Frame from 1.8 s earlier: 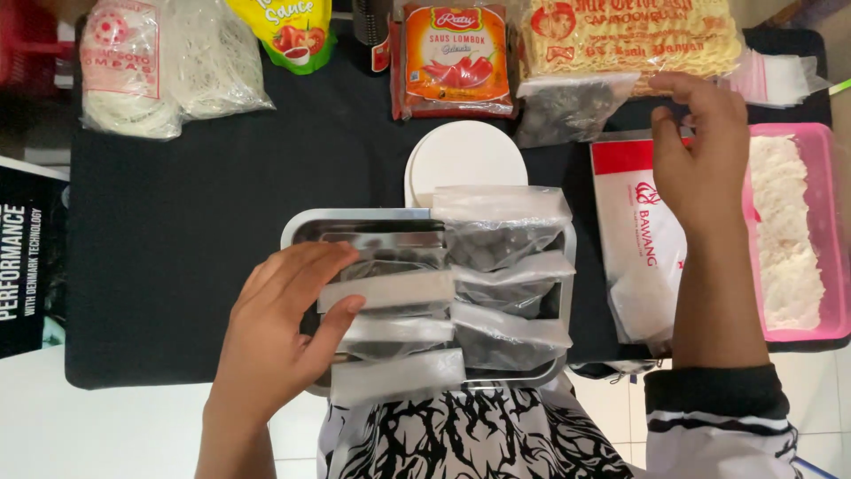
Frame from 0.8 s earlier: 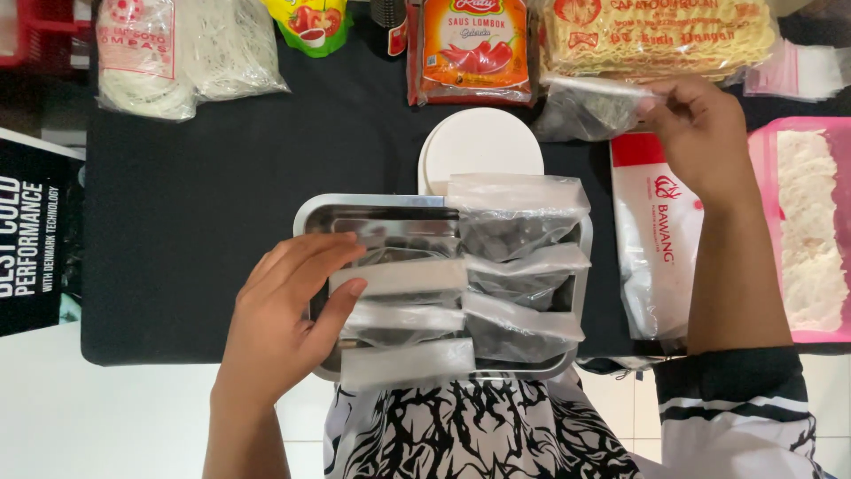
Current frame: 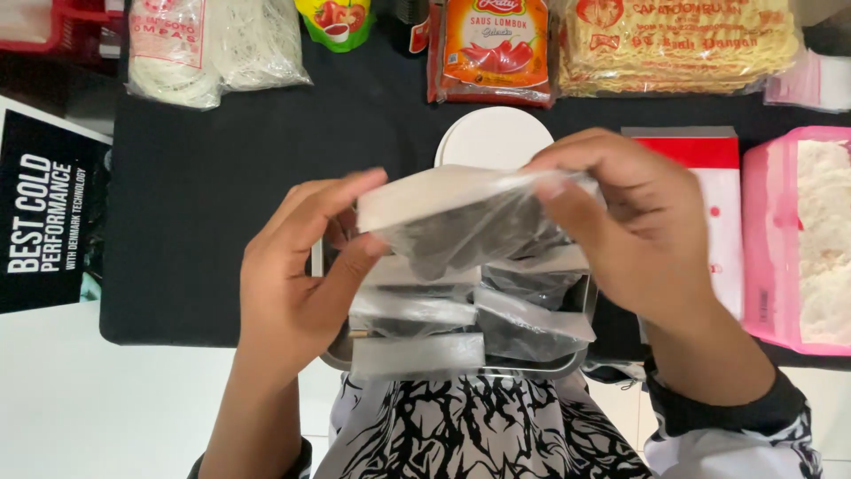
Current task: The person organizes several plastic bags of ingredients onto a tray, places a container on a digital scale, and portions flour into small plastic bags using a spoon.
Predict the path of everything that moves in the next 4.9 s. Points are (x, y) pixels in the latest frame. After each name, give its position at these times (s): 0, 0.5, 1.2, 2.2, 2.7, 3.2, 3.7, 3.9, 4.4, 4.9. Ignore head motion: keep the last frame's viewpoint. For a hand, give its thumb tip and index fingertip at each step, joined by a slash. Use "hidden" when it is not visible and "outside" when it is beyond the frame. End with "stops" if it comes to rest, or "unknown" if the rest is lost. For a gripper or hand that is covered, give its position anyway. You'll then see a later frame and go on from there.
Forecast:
clear plastic bag of meatballs: (472, 220) (396, 225) (413, 218) (468, 208) (434, 228) (321, 167) (212, 142) (222, 134) (228, 134) (233, 138)
metal tray with filled bags: (452, 290) (452, 290) (452, 290) (513, 281) (507, 301) (253, 219) (169, 218) (177, 211) (190, 213) (199, 208)
left hand: (381, 236)/(377, 180) (336, 218)/(353, 210) (327, 218)/(310, 174) (369, 239)/(392, 228) (362, 262)/(372, 283) (174, 318)/(169, 302) (160, 333)/(132, 300) (156, 320)/(136, 292) (146, 334)/(166, 331) unknown
right hand: (544, 178)/(528, 180) (478, 235)/(441, 226) (582, 206)/(580, 176) (674, 273)/(664, 318) (669, 256)/(641, 244) (556, 236)/(540, 217) (554, 240)/(547, 217) (555, 239)/(548, 216) (557, 237)/(552, 214) (574, 235)/(572, 213)

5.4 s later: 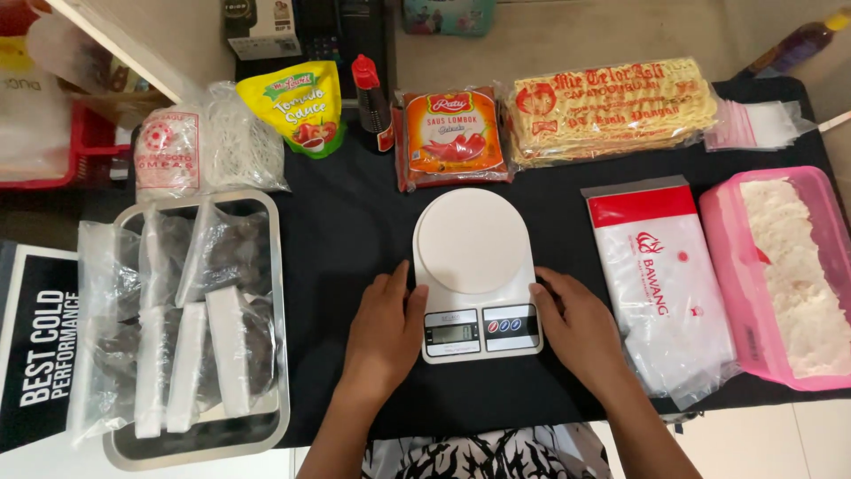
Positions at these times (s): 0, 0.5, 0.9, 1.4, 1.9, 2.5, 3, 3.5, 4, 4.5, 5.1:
white digital kitchen scale: (476, 275) (423, 274) (398, 284) stops
red and white Bawang plastic bag pack: (660, 285) (660, 285) (660, 285) (662, 267) (639, 277) (632, 259) (661, 268) stops
pink container of flour: (785, 277) (785, 277) (785, 277) (785, 277) (785, 277) (785, 277) (785, 277) (778, 278) (789, 275) (699, 291) (521, 279)
left hand: (420, 289)/(401, 264) (369, 302)/(356, 265) (343, 315)/(330, 280) (391, 318)/(308, 278) (416, 365)/(327, 280) (408, 357)/(338, 275) (454, 323)/(449, 296) (759, 275)/(714, 239) (769, 287)/(739, 230) (670, 306)/(649, 229) (478, 290)/(467, 240)
right hand: (536, 288)/(534, 269) (489, 290)/(484, 263) (460, 297)/(456, 275) (614, 332)/(637, 319) (584, 323)/(591, 331) (584, 317)/(590, 301) (706, 301)/(699, 289) outside/(819, 273) outside/(823, 281) (785, 297)/(765, 284) (571, 277)/(564, 262)

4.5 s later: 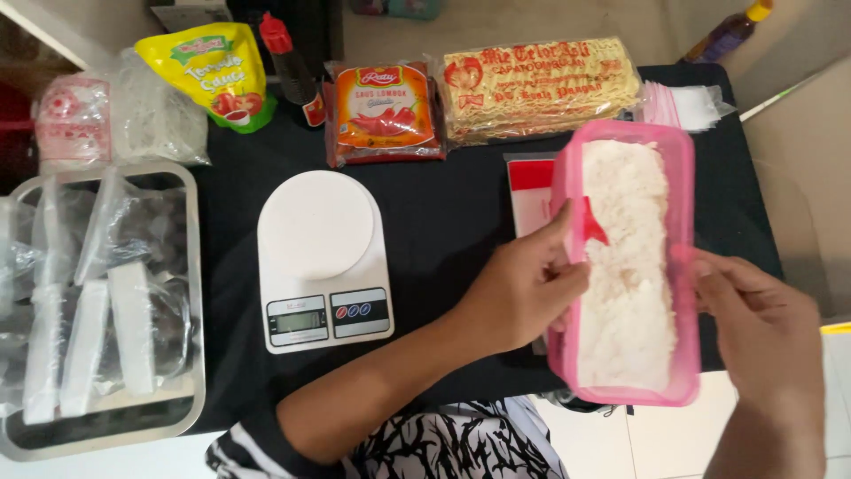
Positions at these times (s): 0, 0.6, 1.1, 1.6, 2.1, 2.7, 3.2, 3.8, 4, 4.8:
white digital kitchen scale: (323, 262) (323, 262) (329, 262) (347, 261) stops
red and white Bawang plastic bag pack: (535, 213) (535, 213) (557, 251) (535, 262) (549, 258) stops
pink container of flour: (625, 263) (456, 254) stops
small clear zip bag: hidden hidden hidden hidden (688, 105) (688, 110) (629, 107) (441, 189) (447, 200) (442, 198)
left hand: (586, 272)/(573, 199) (409, 264)/(401, 215) (297, 257)/(266, 215) (318, 263)/(292, 218) (321, 267)/(291, 224) (321, 266)/(292, 224) (301, 253)/(259, 210) (423, 194)/(424, 199) (434, 206)/(430, 208) (442, 220)/(437, 224)
right hand: (701, 266)/(685, 255) (506, 252)/(500, 237) (571, 246)/(586, 212) (530, 264)/(545, 221) (665, 160)/(659, 150) (711, 129)/(707, 122) (678, 112)/(677, 109) (475, 181)/(470, 157) (440, 224)/(472, 162) (438, 220)/(447, 165)

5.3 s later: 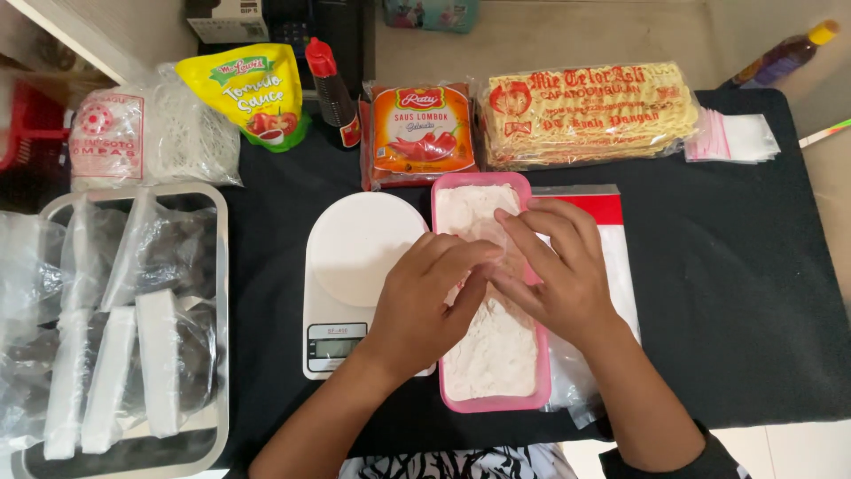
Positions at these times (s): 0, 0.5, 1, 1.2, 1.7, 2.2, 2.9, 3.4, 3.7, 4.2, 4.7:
small clear zip bag: (499, 255) (500, 261) (502, 262) (505, 261) (510, 280) (516, 284) (517, 275) (518, 274) (512, 266) stops
left hand: (488, 264)/(497, 254) (485, 270)/(499, 258) (478, 266)/(496, 275) (484, 266)/(498, 271) (494, 278)/(510, 290) (475, 275)/(508, 283) (491, 274)/(506, 283) (496, 280)/(507, 287) (497, 269)/(497, 281) (490, 269)/(501, 275) (488, 272)/(495, 287)
right hand: (484, 263)/(499, 217) (474, 282)/(491, 220) (499, 299)/(480, 238) (503, 300)/(481, 237) (500, 320)/(477, 246) (514, 316)/(480, 258) (514, 313)/(489, 244) (522, 313)/(487, 247) (518, 306)/(481, 244) (514, 292)/(485, 244) (520, 290)/(483, 243)

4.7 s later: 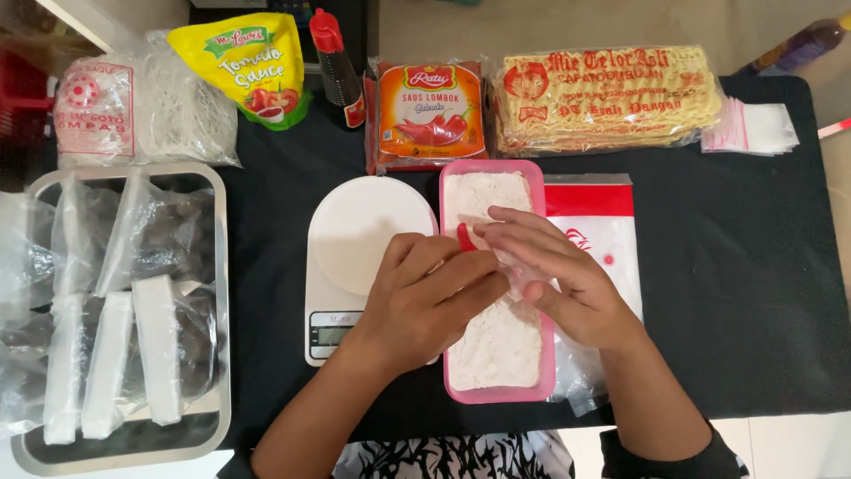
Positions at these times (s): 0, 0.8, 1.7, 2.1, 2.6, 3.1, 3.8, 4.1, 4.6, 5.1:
small clear zip bag: (519, 270) (515, 258) (535, 241) (561, 228) (562, 227) (563, 226) (571, 216) (572, 218) (568, 209) (524, 231)
small red plastic spoon: (464, 237) (464, 237) (464, 237) (464, 237) (482, 255) (477, 265) hidden hidden hidden (485, 243)
left hand: (495, 271)/(501, 286) (503, 262)/(503, 266) (516, 244)/(507, 236) (462, 236)/(467, 232) (456, 232)/(467, 222) (460, 234)/(473, 232) (493, 238)/(508, 244) (486, 247)/(508, 240) (476, 264)/(492, 263) (473, 267)/(489, 245)
right hand: (528, 289)/(490, 238) (521, 273)/(502, 243) (546, 238)/(546, 236) (580, 224)/(589, 222) (582, 224)/(592, 224) (584, 223)/(593, 225) (591, 206)/(595, 195) (617, 200)/(595, 188) (614, 199)/(564, 159) (512, 256)/(522, 200)

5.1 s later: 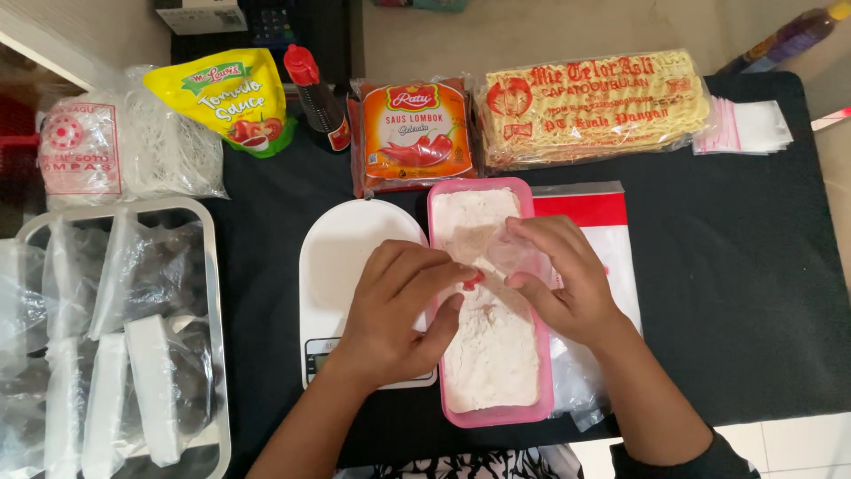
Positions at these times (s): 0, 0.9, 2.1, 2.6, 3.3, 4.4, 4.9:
small clear zip bag: (516, 253) (501, 276) (498, 285) (542, 255) (561, 249) (500, 254) (504, 276)
small red plastic spoon: (472, 281) hidden (461, 273) (476, 279) (504, 345) (457, 255) (457, 253)
left hand: (465, 296)/(479, 274) (481, 298)/(485, 307) (486, 297)/(494, 294) (472, 292)/(473, 272) (494, 324)/(492, 323) (442, 260)/(441, 263) (474, 302)/(470, 272)
right hand: (505, 278)/(512, 222) (483, 297)/(485, 237) (503, 305)/(484, 257) (537, 285)/(536, 221) (562, 276)/(558, 218) (496, 276)/(498, 222) (496, 311)/(508, 248)

